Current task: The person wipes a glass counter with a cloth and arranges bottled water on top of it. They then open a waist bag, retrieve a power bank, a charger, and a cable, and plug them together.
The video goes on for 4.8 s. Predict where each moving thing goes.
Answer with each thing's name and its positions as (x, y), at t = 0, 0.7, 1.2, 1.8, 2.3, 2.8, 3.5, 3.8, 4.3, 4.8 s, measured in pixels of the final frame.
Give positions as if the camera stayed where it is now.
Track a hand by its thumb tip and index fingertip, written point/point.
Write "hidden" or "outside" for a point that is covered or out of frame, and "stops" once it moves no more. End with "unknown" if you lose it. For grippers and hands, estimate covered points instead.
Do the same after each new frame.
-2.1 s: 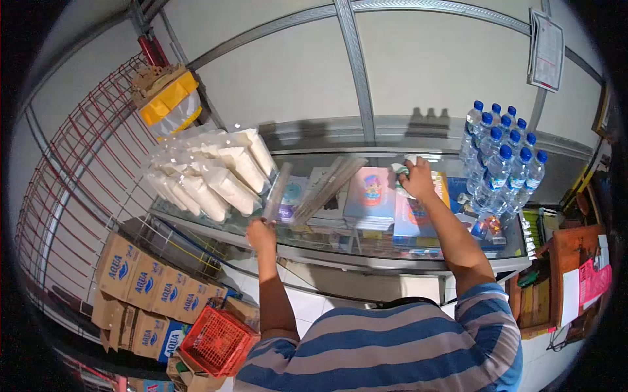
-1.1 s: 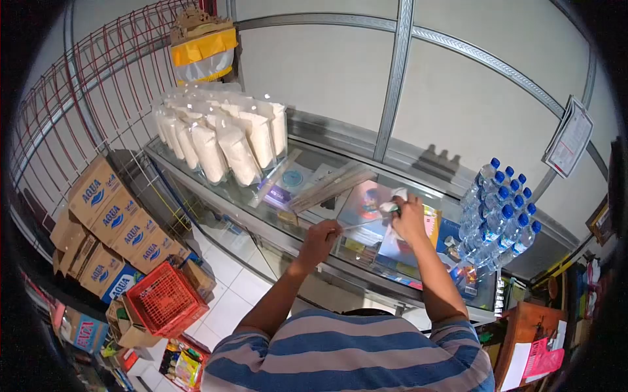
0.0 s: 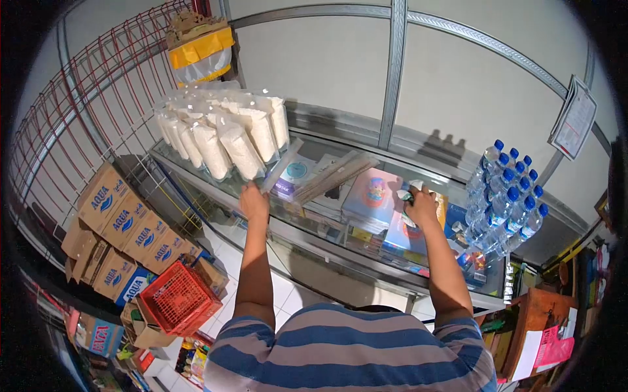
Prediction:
green and white striped cloth: (410, 195) (376, 204) (385, 195) (414, 192) (412, 183) (386, 194) (434, 185) (450, 183) (447, 200) (447, 200)
bundle of clear plastic rulers: (336, 176) (336, 176) (336, 176) (336, 176) (336, 176) (336, 176) (336, 176) (336, 176) (339, 175) (371, 199)
clear plastic ruler: (281, 167) (356, 218) (349, 215) hidden hidden hidden hidden hidden hidden hidden
clear plastic ruler: hidden (280, 171) (280, 171) (282, 167) (307, 167) (363, 218) (349, 177) hidden hidden hidden
left hand: (261, 191)/(255, 191) (329, 234)/(332, 227) (315, 229)/(319, 220) (267, 190)/(257, 189) (278, 193)/(279, 189) (330, 233)/(332, 222) (305, 193)/(308, 189) (307, 184)/(298, 175) (327, 191)/(324, 179) (350, 208)/(352, 197)
right hand: (409, 205)/(411, 193) (370, 223)/(361, 206) (388, 209)/(379, 196) (417, 201)/(414, 189) (414, 197)/(413, 182) (378, 211)/(373, 194) (428, 194)/(430, 185) (437, 191)/(438, 184) (414, 191)/(414, 185) (401, 200)/(403, 184)

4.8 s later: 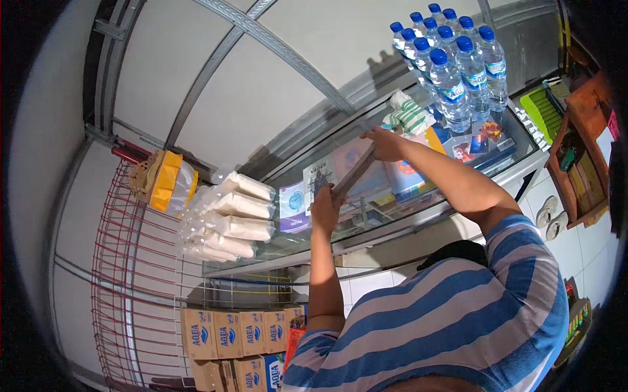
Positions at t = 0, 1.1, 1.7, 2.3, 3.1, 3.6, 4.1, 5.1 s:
bundle of clear plastic rulers: (353, 174) (345, 187) (347, 189) (463, 250) hidden hidden hidden hidden
left hand: (342, 198)/(335, 189) (321, 216)/(311, 210) (319, 229)/(312, 226) (409, 264)/(409, 254) (434, 208)/(428, 206) (436, 204)/(432, 209) (436, 204)/(430, 205) (411, 244)/(410, 252)
right hand: (375, 152)/(363, 140) (375, 155)/(363, 153) (384, 150)/(379, 147) (524, 239)/(522, 230) (507, 172)/(506, 161) (511, 181)/(511, 170) (509, 177)/(509, 163) (417, 151)/(411, 136)

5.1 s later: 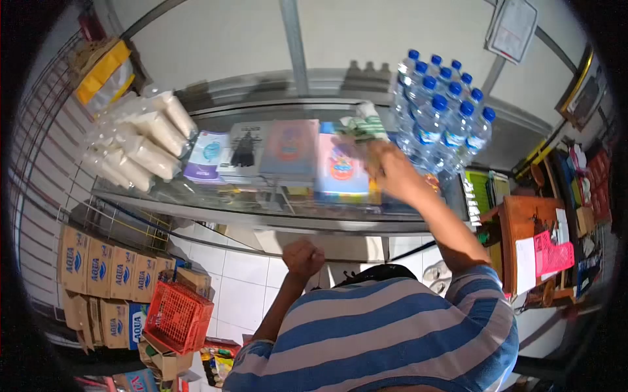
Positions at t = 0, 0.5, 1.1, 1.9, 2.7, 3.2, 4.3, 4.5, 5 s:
green and white striped cloth: (363, 124) (279, 141) (256, 140) (271, 189) (344, 200) (337, 202) (343, 203) (341, 202) (355, 197)
left hand: (318, 247)/(315, 255) (204, 202)/(208, 207) (210, 188)/(208, 183) (222, 196)/(216, 186) (297, 202)/(290, 186) (292, 203)/(296, 194) (293, 201)/(288, 192) (294, 194)/(283, 187) (310, 201)/(305, 191)
right hand: (368, 166)/(368, 149) (278, 142)/(279, 129) (260, 127)/(258, 133) (321, 172)/(307, 177) (402, 198)/(406, 189) (367, 202)/(368, 180) (386, 189)/(390, 179) (387, 190)/(392, 178) (334, 198)/(337, 182)

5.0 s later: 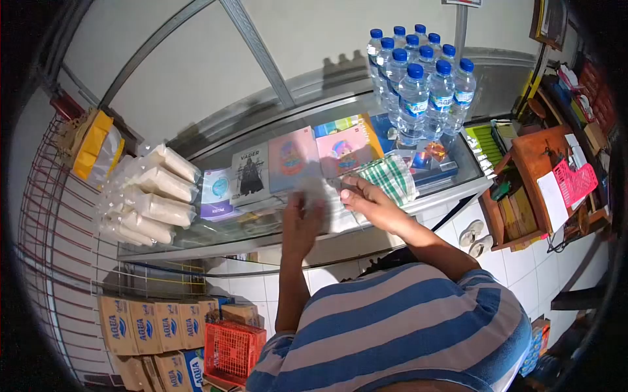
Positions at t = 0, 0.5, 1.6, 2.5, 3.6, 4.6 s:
green and white striped cloth: (365, 188) (389, 185) (298, 192) (245, 143) (308, 147) (364, 157)
left hand: (323, 206)/(316, 198) (387, 217)/(382, 196) (213, 238)/(210, 234) (196, 228)/(186, 227) (258, 210)/(245, 201) (308, 206)/(294, 191)
right hand: (345, 196)/(344, 180) (415, 174)/(419, 154) (275, 215)/(265, 199) (222, 146)/(223, 138) (302, 158)/(292, 142) (368, 169)/(372, 151)

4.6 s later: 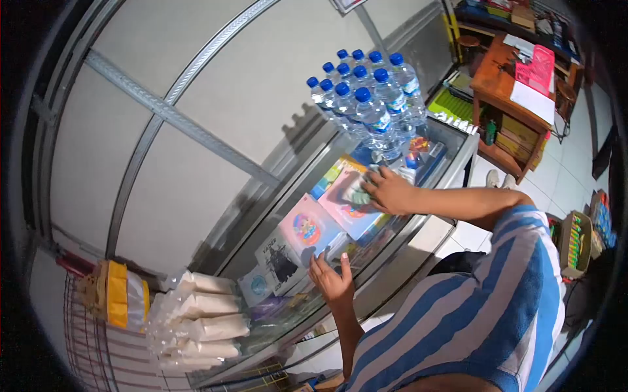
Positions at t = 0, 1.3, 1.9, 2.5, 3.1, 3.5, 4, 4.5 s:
green and white striped cloth: (365, 191) (351, 248) (349, 240) stops
small white price sticker: hidden (476, 131) (386, 116) (387, 108) hidden hidden hidden hidden
small white price sticker: hidden hidden hidden hidden (465, 122) (399, 96) stops
left hand: (345, 259)/(325, 255) (380, 221)/(363, 217) (373, 119)/(359, 117) (370, 124)/(358, 117) (402, 116)/(400, 105) (415, 120)/(401, 101) (416, 123)/(403, 106) (422, 120)/(411, 103)
right hand: (374, 199)/(369, 182) (481, 131)/(482, 131) (396, 113)/(396, 115) (399, 104)/(403, 105) (470, 121)/(472, 121) (410, 91)/(411, 89) (432, 86)/(438, 88) (470, 119)/(473, 120)

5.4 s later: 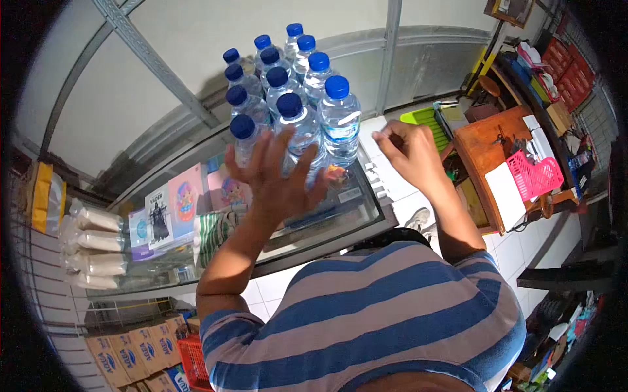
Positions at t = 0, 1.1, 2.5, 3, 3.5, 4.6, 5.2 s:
small white price sticker: (371, 135) (347, 118) (347, 118) (347, 118) (347, 118) hidden hidden
small white price sticker: hidden hidden (351, 74) (332, 79) hidden hidden hidden
left hand: (320, 166)/(313, 143) (256, 166)/(247, 166) (260, 166)/(249, 159) (261, 163)/(250, 154) (256, 167)/(247, 156) (244, 168)/(234, 158) (238, 163)/(229, 152)
right hand: (382, 137)/(388, 142) (272, 161)/(277, 161) (365, 78)/(371, 82) (336, 81)/(346, 81) (381, 142)/(396, 147) (294, 91)/(302, 81) (307, 64)/(330, 66)

